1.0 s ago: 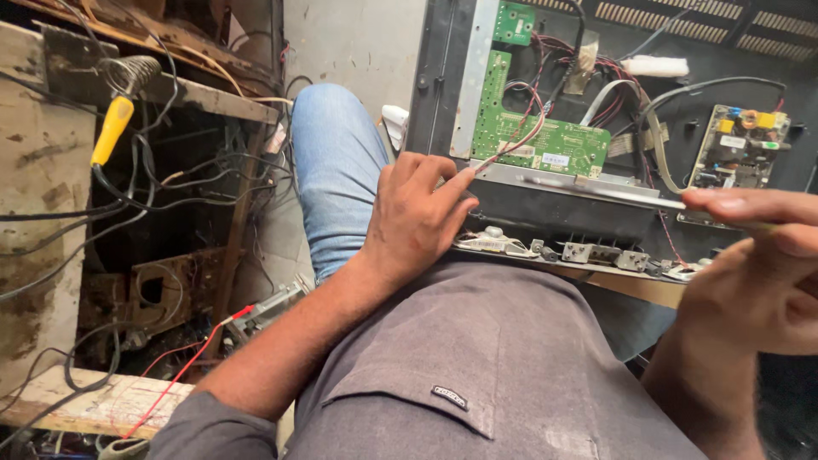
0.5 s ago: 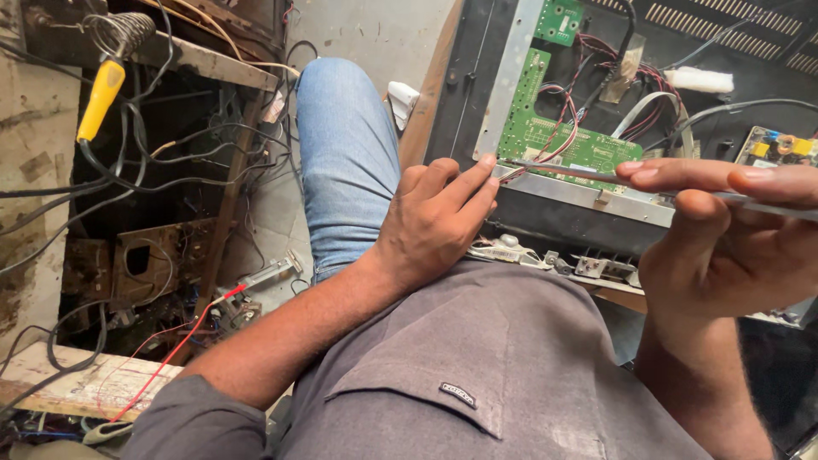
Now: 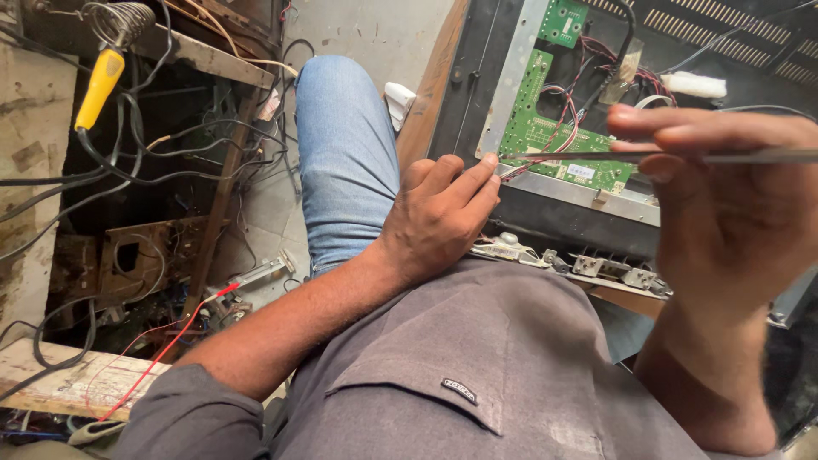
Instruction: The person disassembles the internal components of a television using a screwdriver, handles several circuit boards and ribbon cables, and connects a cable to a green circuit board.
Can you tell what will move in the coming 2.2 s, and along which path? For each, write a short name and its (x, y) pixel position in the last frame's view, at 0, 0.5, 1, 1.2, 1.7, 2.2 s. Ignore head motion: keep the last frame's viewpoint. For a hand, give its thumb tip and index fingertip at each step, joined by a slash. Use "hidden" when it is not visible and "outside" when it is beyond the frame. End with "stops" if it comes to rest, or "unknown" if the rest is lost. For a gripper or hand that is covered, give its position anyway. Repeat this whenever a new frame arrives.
long screwdriver with red handle: (729, 156) (735, 145) (750, 141) (736, 146) (735, 148) outside
left hand: (491, 198)/(494, 179) (485, 201)/(493, 184) (488, 196)/(495, 179) (488, 197)/(495, 179) (492, 198)/(498, 178) (508, 198)/(522, 166)
right hand: (667, 146)/(690, 138) (631, 146)/(682, 111) (638, 132)/(672, 109) (632, 143)/(655, 119) (625, 146)/(633, 135) outside

